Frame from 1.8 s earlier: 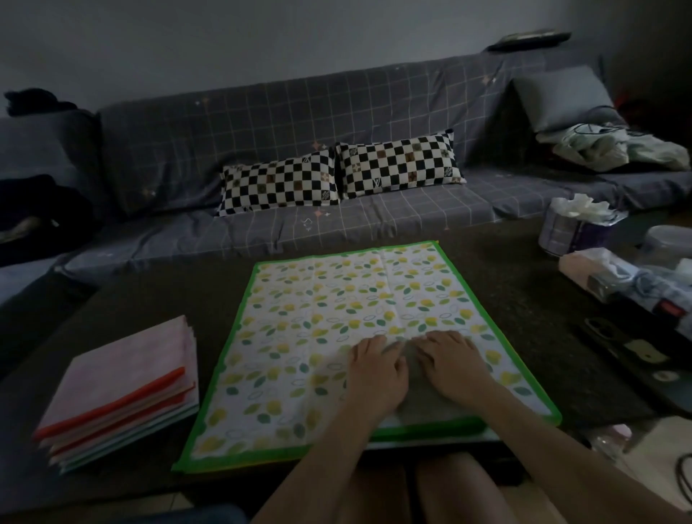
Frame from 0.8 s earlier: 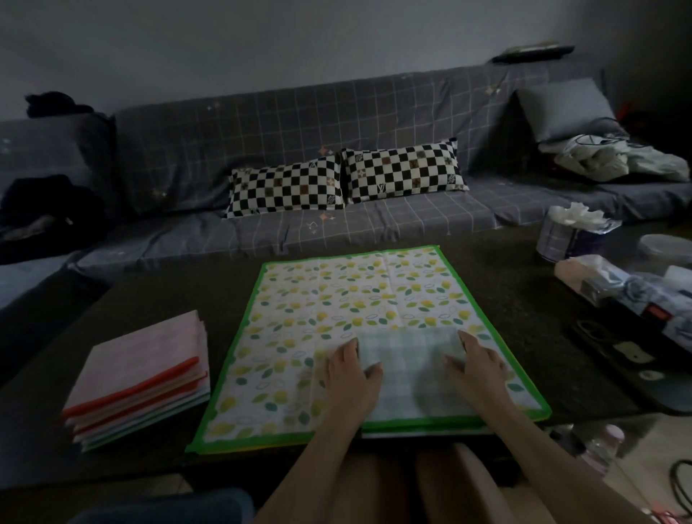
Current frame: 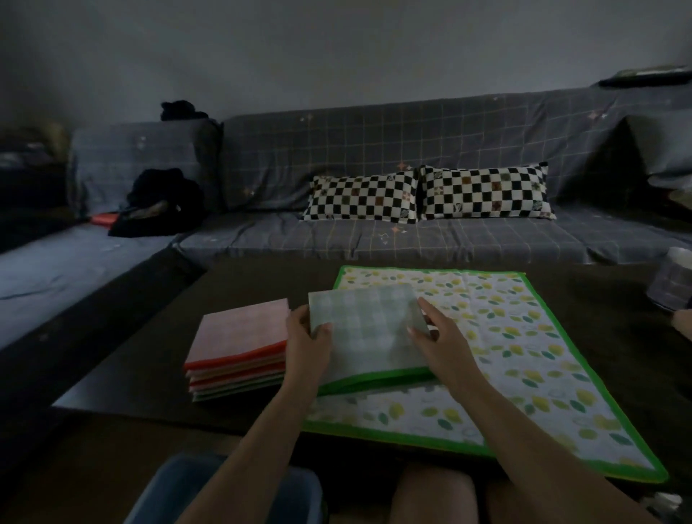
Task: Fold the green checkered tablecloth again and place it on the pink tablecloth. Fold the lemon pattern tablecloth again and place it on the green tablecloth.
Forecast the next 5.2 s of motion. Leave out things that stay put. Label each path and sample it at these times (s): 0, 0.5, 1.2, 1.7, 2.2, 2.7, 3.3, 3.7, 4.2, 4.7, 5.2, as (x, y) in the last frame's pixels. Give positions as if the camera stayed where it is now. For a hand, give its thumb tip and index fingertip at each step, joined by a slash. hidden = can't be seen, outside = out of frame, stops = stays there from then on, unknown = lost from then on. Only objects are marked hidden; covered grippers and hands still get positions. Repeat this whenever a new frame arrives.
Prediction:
green checkered tablecloth: (369, 335) (272, 308) (252, 327) (253, 331) (256, 336) (248, 327) stops
lemon pattern tablecloth: (460, 344) (460, 344) (460, 344) (460, 344) (460, 344) (460, 344) (460, 344) (460, 344) (460, 344) (460, 344) (439, 344)
left hand: (325, 321)/(309, 306) (228, 306)/(223, 291) (211, 327)/(202, 313) (215, 335)/(200, 316) (222, 348)/(208, 329) (252, 336)/(257, 317) (401, 386)/(410, 371) (458, 432)/(456, 419) (456, 449)/(460, 427) (456, 446)/(460, 432) (456, 441)/(455, 430)
right hand: (409, 324)/(418, 296) (300, 298)/(316, 278) (273, 323)/(287, 309) (275, 332)/(286, 318) (277, 342)/(291, 320) (293, 331)/(301, 317) (441, 392)/(434, 374) (484, 452)/(474, 426) (489, 457)/(478, 437) (486, 451)/(476, 436) (484, 449)/(483, 443)

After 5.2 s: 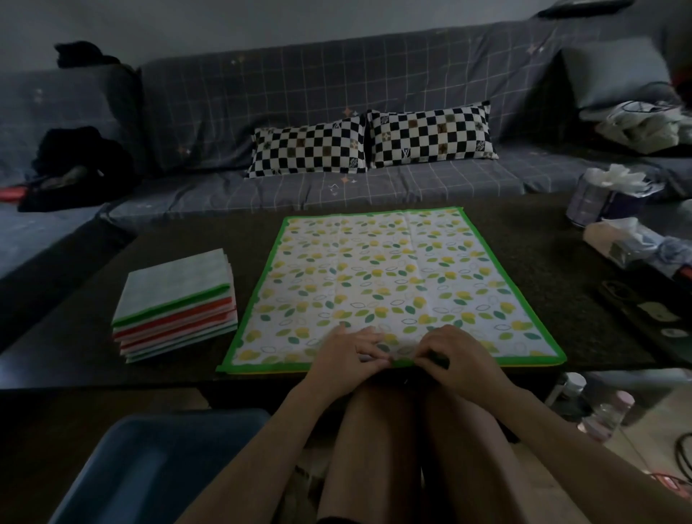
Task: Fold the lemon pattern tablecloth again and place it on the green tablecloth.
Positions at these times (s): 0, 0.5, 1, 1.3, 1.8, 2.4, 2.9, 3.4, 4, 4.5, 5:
lemon pattern tablecloth: (382, 280) (381, 279) (382, 279) (382, 279) (384, 295) (387, 299) (390, 305) (386, 298) (384, 296) (399, 293) (404, 292)
left hand: (389, 358)/(389, 348) (392, 356)/(393, 354) (392, 343)/(394, 342) (391, 353)/(391, 348) (394, 322)/(393, 327) (378, 249)/(368, 255) (369, 264)/(369, 261) (372, 287)/(368, 266) (371, 286)/(367, 266) (341, 287)/(339, 268) (310, 286)/(305, 269)
right hand: (412, 359)/(413, 355) (410, 351)/(412, 347) (413, 355)/(413, 354) (411, 350)/(416, 352) (424, 304)/(433, 310) (402, 246)/(409, 247) (406, 264)/(403, 253) (394, 283)/(397, 263) (462, 277)/(466, 256) (394, 281)/(394, 262) (395, 284)/(396, 262)

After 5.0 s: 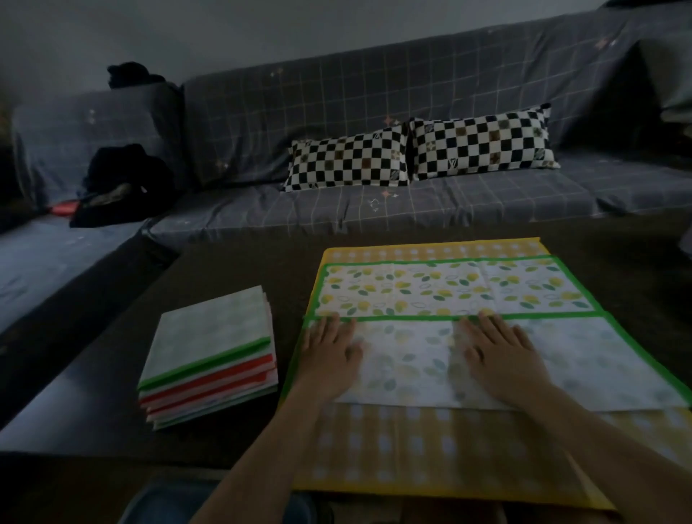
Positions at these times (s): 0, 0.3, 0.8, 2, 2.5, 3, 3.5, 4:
lemon pattern tablecloth: (456, 327) (452, 326) (439, 340) (475, 369) (485, 413) (478, 415) (472, 405) (470, 405)
left hand: (360, 338)/(352, 313) (391, 306)/(391, 293) (407, 259)/(402, 258) (420, 275)/(413, 276) (428, 425)/(424, 428) (428, 444)/(426, 446) (462, 384)/(453, 348) (458, 381)/(453, 344)
right hand: (465, 341)/(463, 310) (470, 309)/(467, 292) (463, 258)/(463, 253) (512, 269)/(517, 267) (542, 430)/(557, 435) (540, 464)/(542, 463) (524, 416)/(523, 414) (488, 370)/(486, 337)

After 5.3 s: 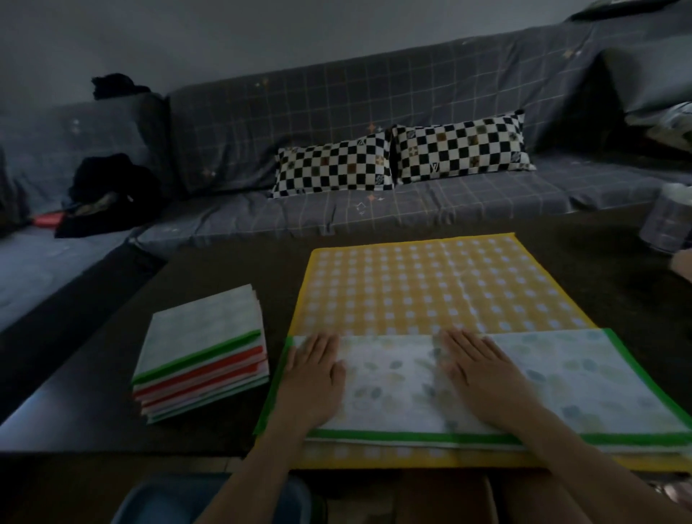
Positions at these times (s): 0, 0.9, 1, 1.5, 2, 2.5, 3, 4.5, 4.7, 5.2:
lemon pattern tablecloth: (465, 387) (449, 385) (448, 383) (467, 382) (527, 391) (529, 391) (541, 369) (542, 364) (543, 361) (544, 349)
left hand: (343, 356)/(337, 329) (317, 337)/(305, 329) (322, 323)/(309, 319) (380, 264)/(369, 277) (480, 317)/(467, 328) (470, 329)/(468, 336) (491, 356)/(487, 354) (486, 312)/(459, 309) (489, 309)/(476, 317) (464, 299)/(488, 318)

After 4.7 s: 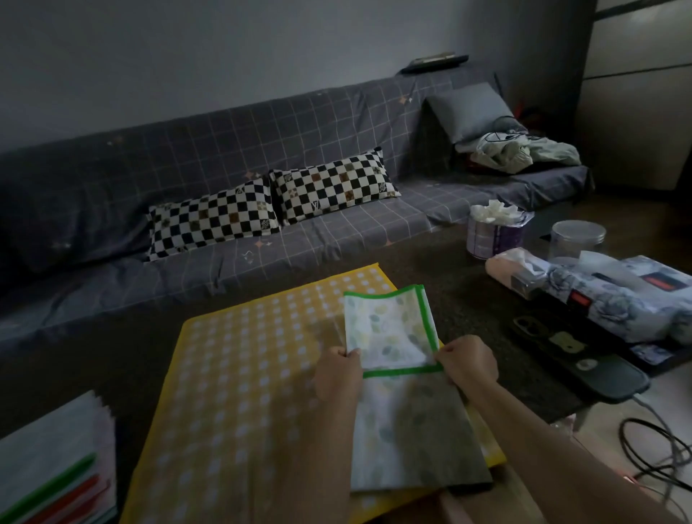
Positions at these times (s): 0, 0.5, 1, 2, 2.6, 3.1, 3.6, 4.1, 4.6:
lemon pattern tablecloth: (405, 386) (399, 377) (409, 421) (410, 422) (370, 413) (184, 420) (34, 445) (36, 455) (42, 460)
left hand: (355, 349)/(348, 358) (326, 347)/(351, 360) (353, 371)/(364, 371) (372, 397)/(331, 374) (309, 407)/(290, 378) (113, 442)/(88, 402) outside outside outside
right hand: (437, 351)/(439, 355) (450, 327)/(440, 345) (426, 374)/(427, 370) (430, 385)/(447, 353) (399, 376)/(408, 338) (215, 390)/(233, 343) (68, 401)/(84, 367) (60, 427)/(78, 403) (78, 437)/(89, 416)

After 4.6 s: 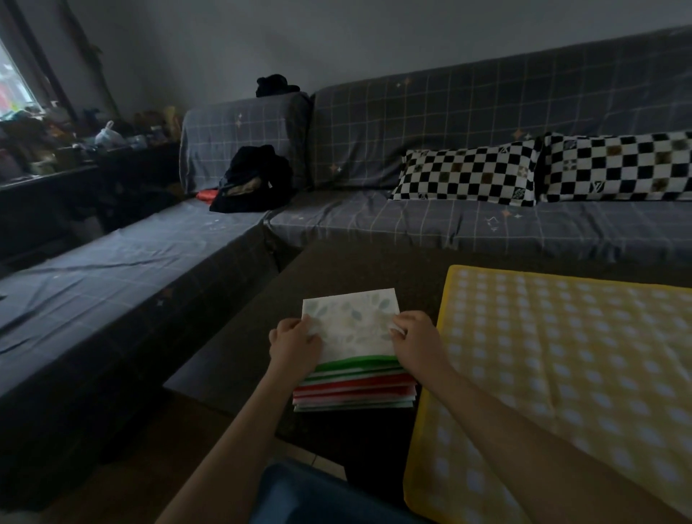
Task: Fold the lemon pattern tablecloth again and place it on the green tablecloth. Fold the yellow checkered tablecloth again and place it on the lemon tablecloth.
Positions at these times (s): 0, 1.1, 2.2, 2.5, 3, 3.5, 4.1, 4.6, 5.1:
yellow checkered tablecloth: (573, 373) (573, 373) (573, 373) (614, 391) (622, 408) (602, 400) (586, 406) (582, 404) (569, 399)
left hand: (315, 333)/(311, 313) (371, 348)/(369, 334) outside outside outside (630, 371)/(609, 372) (621, 439)/(589, 395) (625, 438)/(596, 387) (624, 435)/(597, 386)
right hand: (391, 327)/(393, 313) (405, 348)/(398, 329) outside outside outside outside (654, 401)/(631, 382) outside/(671, 412) outside

